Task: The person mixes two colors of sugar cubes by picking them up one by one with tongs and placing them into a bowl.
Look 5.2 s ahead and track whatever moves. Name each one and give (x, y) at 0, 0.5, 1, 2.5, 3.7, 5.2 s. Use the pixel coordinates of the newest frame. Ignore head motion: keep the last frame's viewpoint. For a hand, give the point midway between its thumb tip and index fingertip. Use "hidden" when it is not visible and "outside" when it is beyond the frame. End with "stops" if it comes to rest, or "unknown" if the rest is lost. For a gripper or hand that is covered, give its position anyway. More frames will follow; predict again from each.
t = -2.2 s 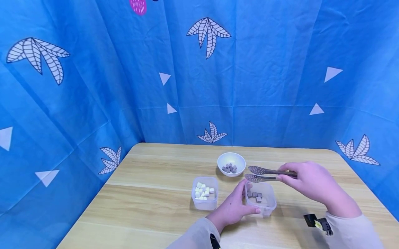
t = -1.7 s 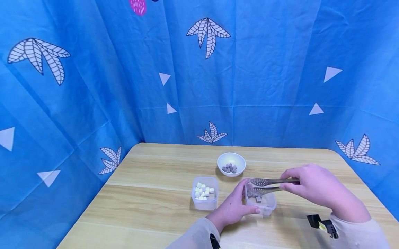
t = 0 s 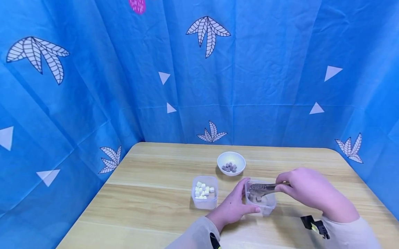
metal tongs: (267, 187) (270, 176) (263, 167) (267, 171) (265, 192) (270, 183)
brown sugar cube: (252, 189) (250, 175) (244, 164) hidden hidden hidden
brown sugar cube: (249, 195) (249, 195) (249, 195) (249, 195) hidden (251, 185)
right hand: (273, 190) (276, 178) (269, 170) (273, 174) (268, 193) (277, 184)

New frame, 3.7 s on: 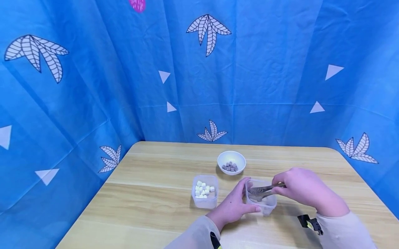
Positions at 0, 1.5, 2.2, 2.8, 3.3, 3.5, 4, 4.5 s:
metal tongs: (266, 191) (271, 182) (265, 166) (262, 165) (267, 165) (269, 169) (273, 184) (272, 197)
brown sugar cube: hidden (251, 183) (246, 163) (244, 164) hidden hidden hidden hidden
right hand: (269, 192) (278, 182) (271, 170) (267, 169) (273, 169) (276, 172) (279, 184) (277, 199)

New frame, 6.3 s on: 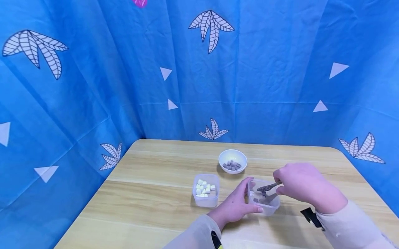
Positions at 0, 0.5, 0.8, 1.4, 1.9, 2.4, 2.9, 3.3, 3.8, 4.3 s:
metal tongs: (269, 191) (266, 188) (268, 191) (275, 179) (262, 163) (256, 164) (254, 166) (255, 169) (270, 172) (273, 190)
brown sugar cube: hidden hidden hidden (256, 180) (243, 159) (240, 162) hidden hidden hidden hidden
right hand: (277, 192) (272, 191) (276, 193) (280, 181) (270, 166) (264, 169) (262, 171) (260, 175) (277, 175) (281, 192)

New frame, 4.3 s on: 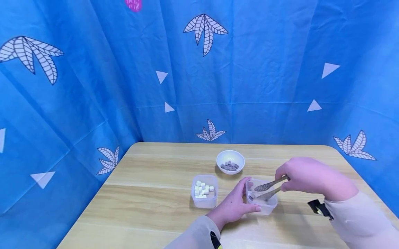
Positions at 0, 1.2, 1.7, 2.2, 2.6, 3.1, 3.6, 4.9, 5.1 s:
metal tongs: (271, 188) (272, 180) (261, 161) (253, 163) (253, 162) (270, 167) (275, 184) (266, 190) (266, 190)
brown sugar cube: hidden (255, 183) (242, 160) (238, 162) (238, 162) hidden hidden hidden hidden
right hand: (278, 190) (278, 180) (267, 164) (259, 167) (259, 166) (275, 168) (282, 183) (272, 192) (272, 192)

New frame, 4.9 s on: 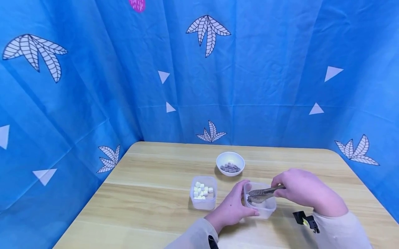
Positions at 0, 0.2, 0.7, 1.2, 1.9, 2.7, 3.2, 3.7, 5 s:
metal tongs: (265, 193) (265, 193) (273, 185) (261, 169) (259, 167) (272, 183) (266, 200) (262, 195) (265, 168)
brown sugar cube: (251, 198) (250, 198) (251, 188) (242, 168) (235, 169) hidden hidden hidden hidden
brown sugar cube: (249, 201) (249, 201) (249, 201) (249, 201) (249, 201) (249, 201) (250, 200) (250, 200) (244, 165)
right hand: (271, 195) (272, 194) (279, 185) (267, 171) (265, 171) (278, 183) (273, 201) (269, 197) (272, 171)

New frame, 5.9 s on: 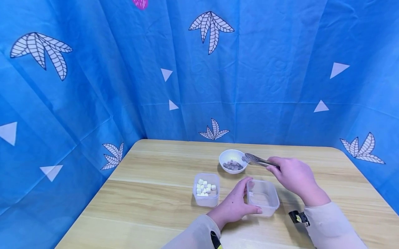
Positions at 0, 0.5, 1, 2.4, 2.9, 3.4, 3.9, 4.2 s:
metal tongs: (259, 161) (263, 160) (269, 160) (226, 175) (216, 180) (212, 184) (216, 178) (219, 174)
white sugar cube: hidden hidden hidden hidden hidden (200, 184) (202, 179) (203, 174)
left hand: (255, 193) (256, 192) (250, 187) (199, 180) (201, 185) stops
right hand: (265, 166) (268, 165) (274, 164) (234, 176) (221, 180) (217, 184) (222, 179) (226, 174)

